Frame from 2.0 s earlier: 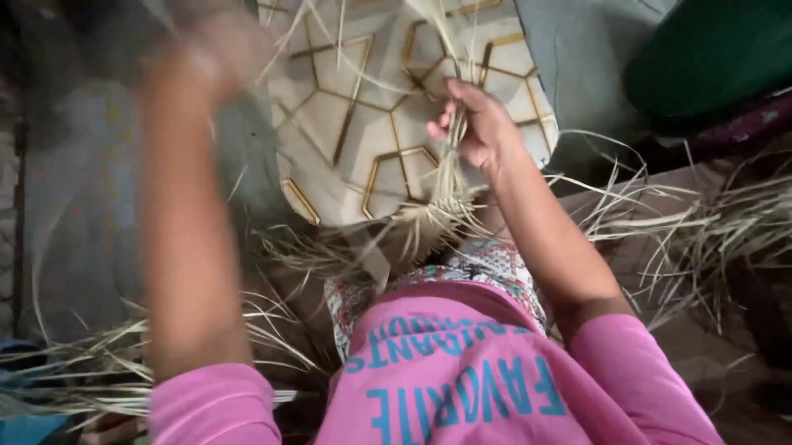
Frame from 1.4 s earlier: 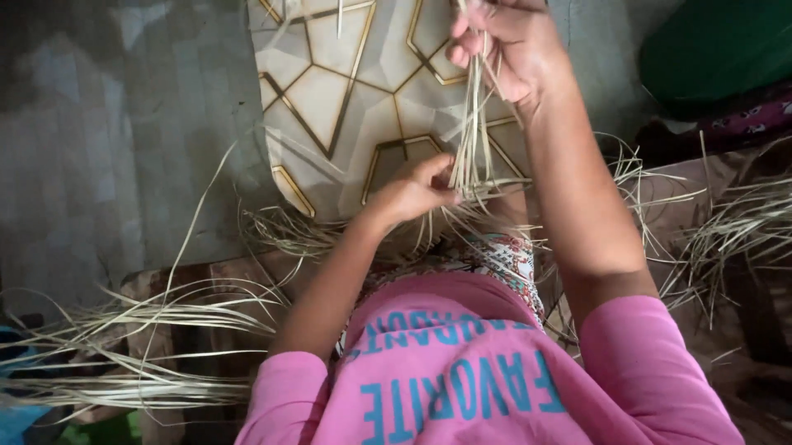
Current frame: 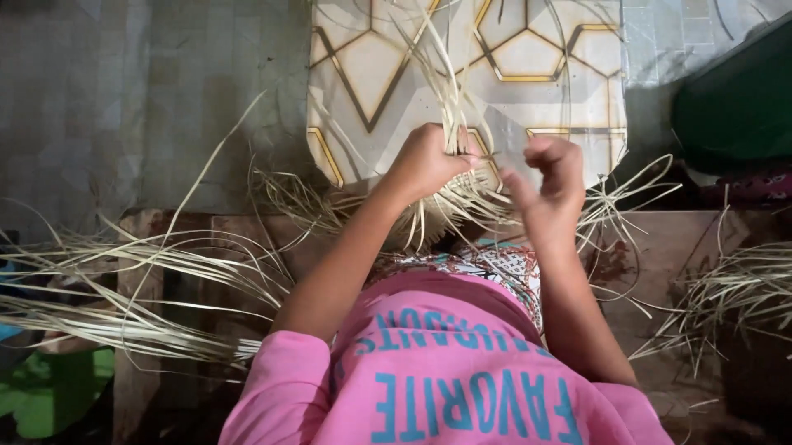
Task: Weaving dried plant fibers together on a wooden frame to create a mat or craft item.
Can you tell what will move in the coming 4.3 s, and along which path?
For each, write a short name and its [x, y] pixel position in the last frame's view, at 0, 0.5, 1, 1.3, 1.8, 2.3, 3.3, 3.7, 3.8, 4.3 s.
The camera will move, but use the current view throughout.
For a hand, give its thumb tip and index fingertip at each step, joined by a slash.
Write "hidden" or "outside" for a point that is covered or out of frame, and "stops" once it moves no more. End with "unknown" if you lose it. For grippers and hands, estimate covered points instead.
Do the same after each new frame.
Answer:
partly woven straw mat: [452, 200] [454, 206] [456, 207] [456, 212] [472, 203] [479, 201] [472, 210] [471, 214] [466, 214] [462, 216]
left hand: [477, 165]/[471, 156] [484, 173]/[472, 161] [488, 152]/[460, 166] [446, 11]/[427, 49] [474, 169]/[458, 165] [470, 186]/[470, 178] [443, 189]/[454, 190] [451, 190]/[456, 191] [450, 194]/[453, 188] [441, 196]/[445, 195]
right hand: [493, 174]/[517, 155] [477, 175]/[482, 173] [482, 175]/[482, 175] [489, 180]/[486, 182] [513, 168]/[510, 170] [518, 164]/[516, 166] [476, 200]/[491, 200] [458, 201]/[465, 190] [460, 201]/[466, 191] [453, 202]/[470, 198]

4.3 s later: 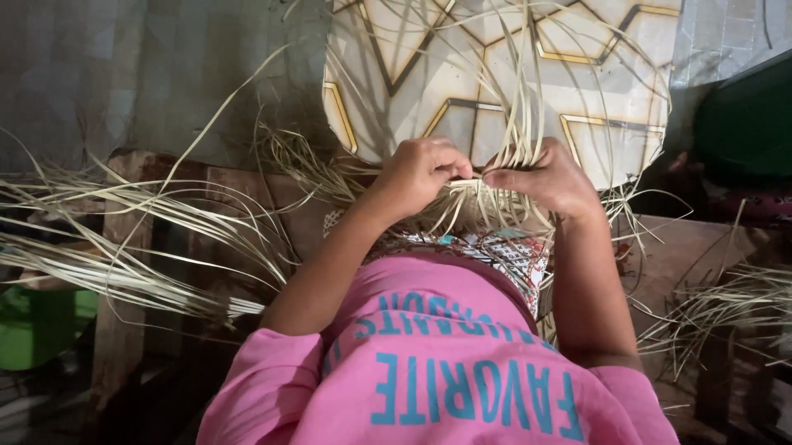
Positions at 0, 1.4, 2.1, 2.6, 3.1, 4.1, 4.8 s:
partly woven straw mat: [483, 200] [495, 197] [495, 193] [498, 195] [496, 197] [491, 192] [505, 174]
left hand: [462, 176]/[467, 175] [485, 176]/[487, 170] [481, 172]/[485, 171] [483, 182]/[487, 180] [485, 189]/[489, 175] [494, 167]/[473, 153] [555, 147]/[505, 149]
right hand: [475, 184]/[493, 182] [494, 154]/[492, 154] [515, 158]/[503, 160] [508, 168]/[503, 162] [489, 161]/[488, 151] [509, 171]/[519, 173] [515, 174]/[533, 153]

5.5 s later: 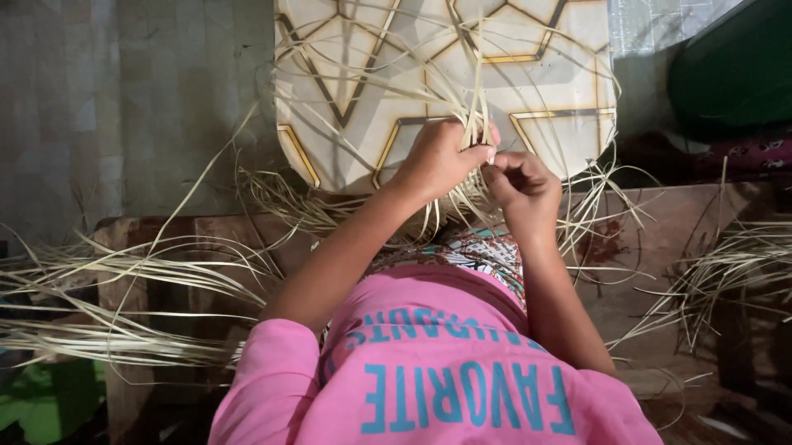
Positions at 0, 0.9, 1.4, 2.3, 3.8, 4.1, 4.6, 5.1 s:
partly woven straw mat: [465, 194] [459, 196] [460, 183] [456, 203] [454, 162] stops
left hand: [507, 143]/[467, 153] outside/[438, 9] outside [345, 200]/[388, 164] [456, 151]/[475, 125] [458, 151]/[474, 121] [464, 187]/[467, 100] [423, 192]/[463, 113]
right hand: [482, 171]/[488, 168] [494, 165]/[496, 173] [494, 147]/[496, 155] [494, 130]/[491, 131] [444, 198]/[480, 117] [441, 196]/[473, 99] [449, 199]/[469, 99] [448, 199]/[470, 105]

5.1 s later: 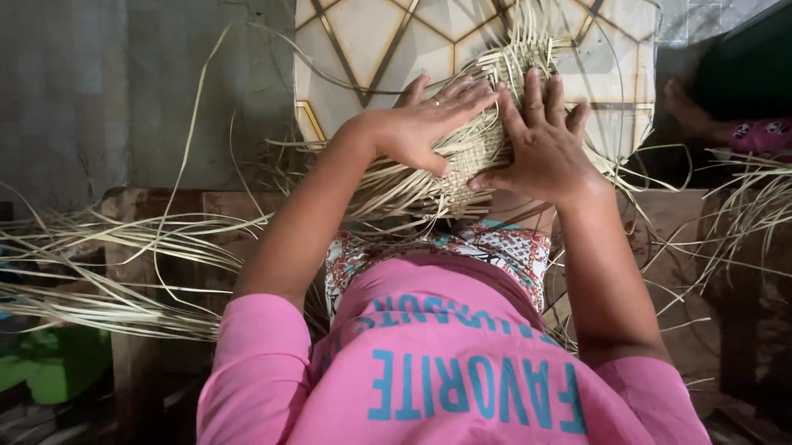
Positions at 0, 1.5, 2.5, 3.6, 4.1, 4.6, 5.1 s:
partly woven straw mat: [476, 148] [474, 146] [478, 126] [466, 134] [473, 147] [462, 157] [470, 151]
left hand: [446, 175]/[497, 92] [446, 175]/[504, 105] [535, 55]/[535, 27] outside [517, 123]/[519, 70] [490, 105]/[500, 81] [449, 190]/[467, 185]
right hand: [472, 185]/[503, 85] [467, 196]/[498, 88] [448, 196]/[483, 114] [457, 212]/[481, 122] [583, 94]/[607, 70] [549, 124]/[541, 117] [486, 175]/[495, 122]

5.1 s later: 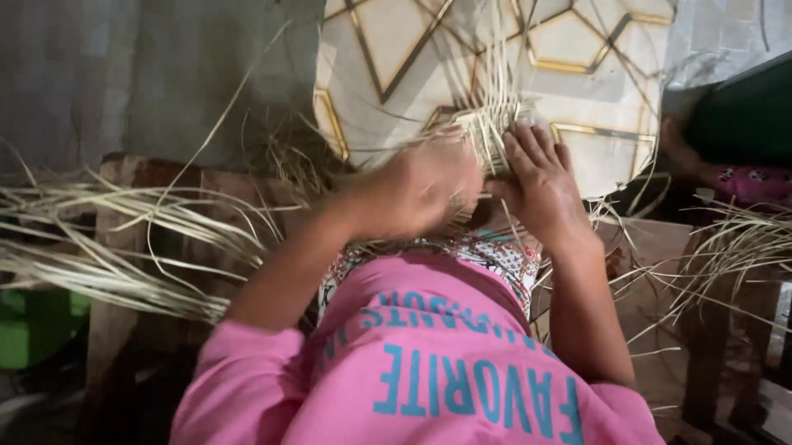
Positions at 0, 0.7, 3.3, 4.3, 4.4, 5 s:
partly woven straw mat: [476, 161] [442, 148] stops
long dried fiber strip: hidden hidden [261, 291] [332, 203] [337, 212] [542, 206]
left hand: [456, 194]/[474, 191] [377, 216]/[380, 212] [274, 298]/[276, 295] [364, 224]/[395, 230] [358, 217]/[383, 257] [590, 233]/[603, 256]
right hand: [490, 185]/[505, 136] [474, 170]/[496, 123] [456, 272]/[420, 267] [434, 290]/[421, 282] [456, 311]/[452, 305] [557, 290]/[543, 300]

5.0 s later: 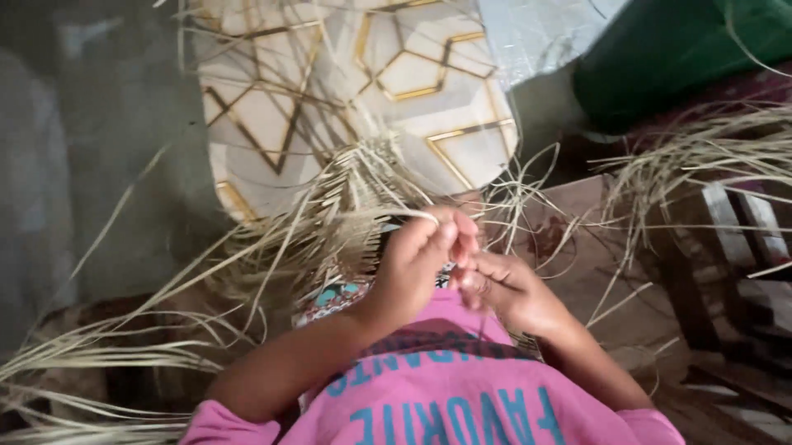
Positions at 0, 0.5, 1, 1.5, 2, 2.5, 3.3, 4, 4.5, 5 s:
long dried fiber strip: [415, 214] [282, 242] [327, 302] [342, 287] [392, 221] [411, 216] [412, 275] [422, 258] [435, 227] [424, 248]
left hand: [452, 221]/[473, 234] [147, 197]/[180, 205] [352, 333]/[359, 335] [364, 277]/[313, 281] [385, 224]/[392, 221] [400, 213]/[401, 222] [406, 261]/[404, 269] [417, 242]/[421, 250] [426, 222]/[429, 220] [412, 241]/[413, 250]
right hand: [462, 277]/[457, 290] [503, 260]/[497, 269] [490, 277]/[474, 269] [411, 279]/[411, 276] [448, 214]/[450, 196] [500, 184]/[517, 169] [524, 176]/[525, 176] [488, 196]/[479, 191] [508, 183]/[496, 181] [530, 179]/[527, 178]

